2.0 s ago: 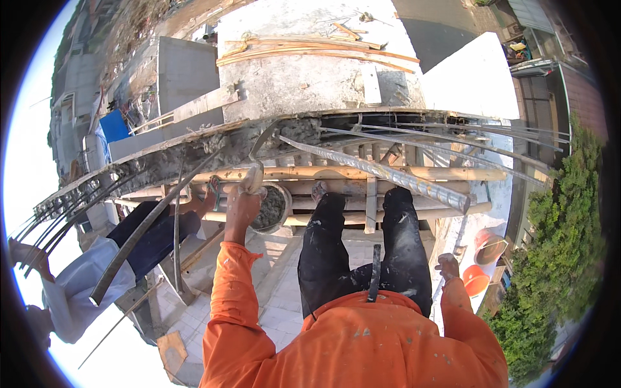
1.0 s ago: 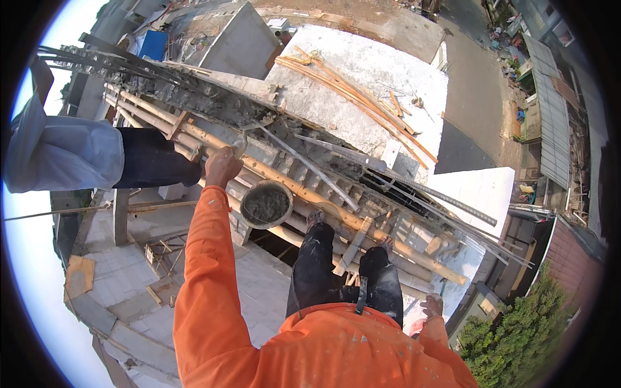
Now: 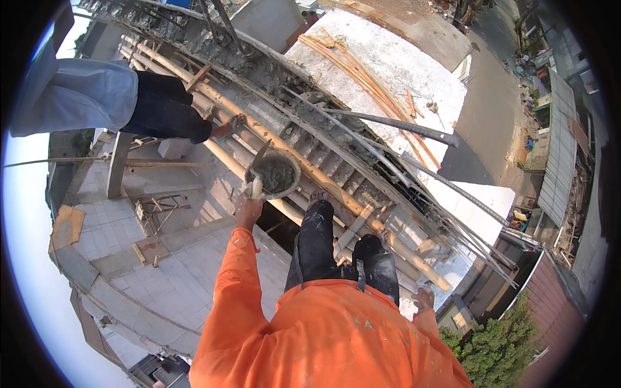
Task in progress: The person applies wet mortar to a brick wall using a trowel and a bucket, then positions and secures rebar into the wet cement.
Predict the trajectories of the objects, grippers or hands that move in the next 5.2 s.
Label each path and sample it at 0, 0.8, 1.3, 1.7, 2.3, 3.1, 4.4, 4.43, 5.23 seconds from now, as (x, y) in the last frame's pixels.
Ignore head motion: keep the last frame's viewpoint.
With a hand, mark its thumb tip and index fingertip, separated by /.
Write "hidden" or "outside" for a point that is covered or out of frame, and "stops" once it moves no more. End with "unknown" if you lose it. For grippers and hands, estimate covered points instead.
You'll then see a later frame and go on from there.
left hand: (261, 197)/(252, 187) (338, 166)/(333, 121) (458, 271)/(469, 247) (458, 301)/(465, 284) (451, 304)/(452, 288) (446, 290)/(438, 277) (489, 310)/(491, 310) (483, 314)/(485, 313) (414, 368)/(415, 367)
right hand: (420, 289)/(420, 287) (362, 293)/(361, 294) (369, 317)/(367, 316) (379, 328)/(377, 327) (363, 321)/(360, 320) (350, 329)/(346, 328) outside outside (321, 349)/(319, 347)

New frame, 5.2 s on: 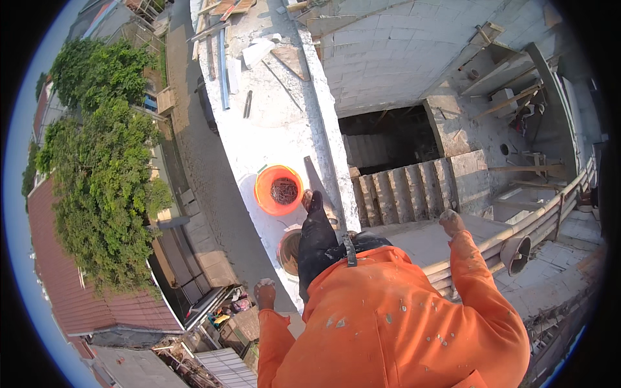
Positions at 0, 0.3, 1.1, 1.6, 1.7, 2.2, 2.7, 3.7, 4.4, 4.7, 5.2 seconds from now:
short steel rebar rod: (282, 85) (282, 85) (282, 85) (282, 85) (282, 85) (282, 85) (281, 44) (296, 81) (320, 56) (344, 79) (368, 116)
left hand: (270, 292)/(269, 291) (260, 173)/(263, 173) (236, 99)/(235, 99) (253, 79)/(253, 82) (262, 77)/(261, 80) (270, 84)/(269, 87) (288, 37)/(288, 39) (284, 61)/(284, 61) (299, 47)/(298, 44) (329, 62)/(320, 60) (356, 93)/(348, 88)
right hand: (438, 221)/(440, 218) (379, 204)/(382, 204) (351, 84)/(354, 87) (342, 112)/(343, 115) (341, 130)/(342, 134) (289, 133)/(291, 138) (286, 53)/(291, 56) (299, 99)/(299, 99) (218, 128)/(217, 128) (236, 147)/(236, 148) (256, 206)/(256, 205)

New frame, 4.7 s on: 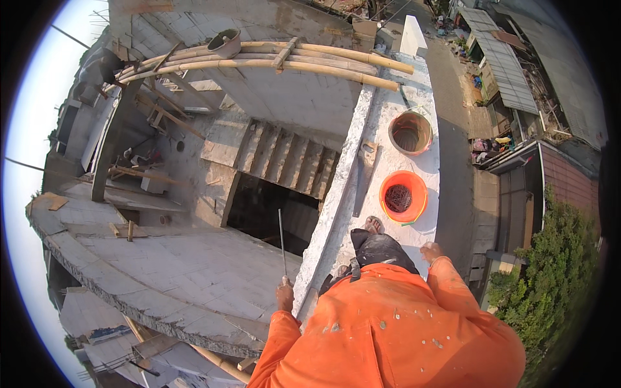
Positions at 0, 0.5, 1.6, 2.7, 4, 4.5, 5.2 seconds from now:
short steel rebar rod: (283, 252) (286, 207) (288, 88) (312, 76) (342, 16) (323, 71) (279, 201)
left hand: (285, 277)/(291, 287) (283, 230)/(286, 242) (283, 97)/(285, 105) (311, 81)/(316, 92) (421, 120)/(420, 124) (409, 195)/(409, 194) (425, 236)/(425, 235)
right hand: (422, 250)/(422, 250) (432, 179)/(432, 181) (413, 97)/(414, 102) (418, 57)/(419, 60) (330, 6)/(338, 12) (316, 78)/(325, 76) (289, 216)/(292, 209)

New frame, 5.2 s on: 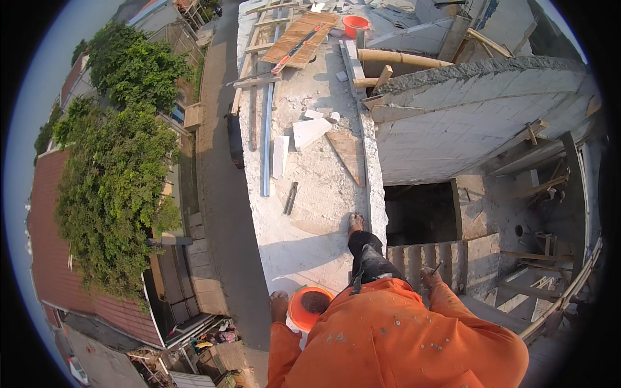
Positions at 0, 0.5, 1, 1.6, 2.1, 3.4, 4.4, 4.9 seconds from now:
short steel rebar rod: (434, 273) (421, 196) hidden hidden (296, 310) outside outside (327, 386)
white wedge-shaped block: (280, 156) (280, 156) (282, 149) (276, 146) (291, 119) (436, 310) (384, 366) (376, 362)
left hand: (284, 294)/(284, 293) (281, 213)/(281, 215) (282, 151)/(275, 148) (274, 140)/(271, 134) (284, 122)/(284, 107) (442, 306)/(454, 294) (383, 360)/(386, 351) (369, 355)/(372, 348)
right hand: (422, 268)/(422, 274) (419, 190)/(418, 198) (395, 249)/(392, 259) (311, 264)/(305, 269) (306, 300)/(297, 297) outside outside (335, 386)/(332, 382)

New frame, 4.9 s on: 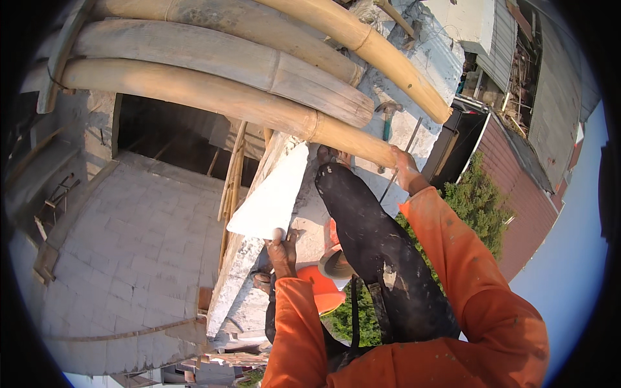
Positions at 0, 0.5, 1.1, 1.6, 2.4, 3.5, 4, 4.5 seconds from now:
short steel rebar rod: (401, 162) (407, 161) (410, 172) (503, 218) outside hidden hidden hidden
white wedge-shaped block: (272, 199) (284, 192) (300, 184) (296, 188) (296, 188) hidden hidden hidden
left hand: (279, 231)/(268, 223) (295, 219)/(280, 217) (314, 206)/(317, 210) (285, 311)/(274, 300) outside unknown
right hand: (390, 146)/(385, 151) (396, 148)/(390, 154) (406, 153)/(400, 159) (504, 197)/(487, 199) unknown

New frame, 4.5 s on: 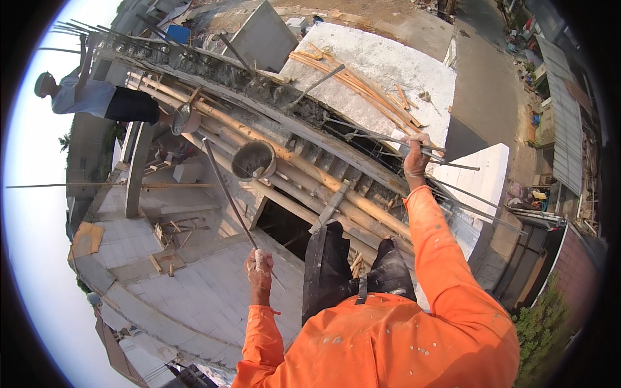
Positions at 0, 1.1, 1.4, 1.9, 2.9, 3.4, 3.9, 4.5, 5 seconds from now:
short steel rebar rod: (243, 221) (343, 130) (348, 138) (339, 134) (312, 124) (322, 112) hidden hidden hidden
left hand: (261, 251)/(269, 258) (335, 127)/(330, 128) (339, 133)/(336, 129) (332, 123)/(332, 121) (316, 132)/(315, 129) (302, 109)/(302, 109) (308, 113)/(307, 111) (297, 105)/(295, 104) (304, 102)/(301, 103)
right hand: (413, 139)/(412, 143) (393, 123)/(379, 134) (388, 126)/(375, 139) (374, 112)/(362, 125) (361, 149)/(349, 163) (288, 78)/(292, 98) (302, 86)/(298, 89) (288, 81)/(287, 87) (280, 86)/(279, 91)

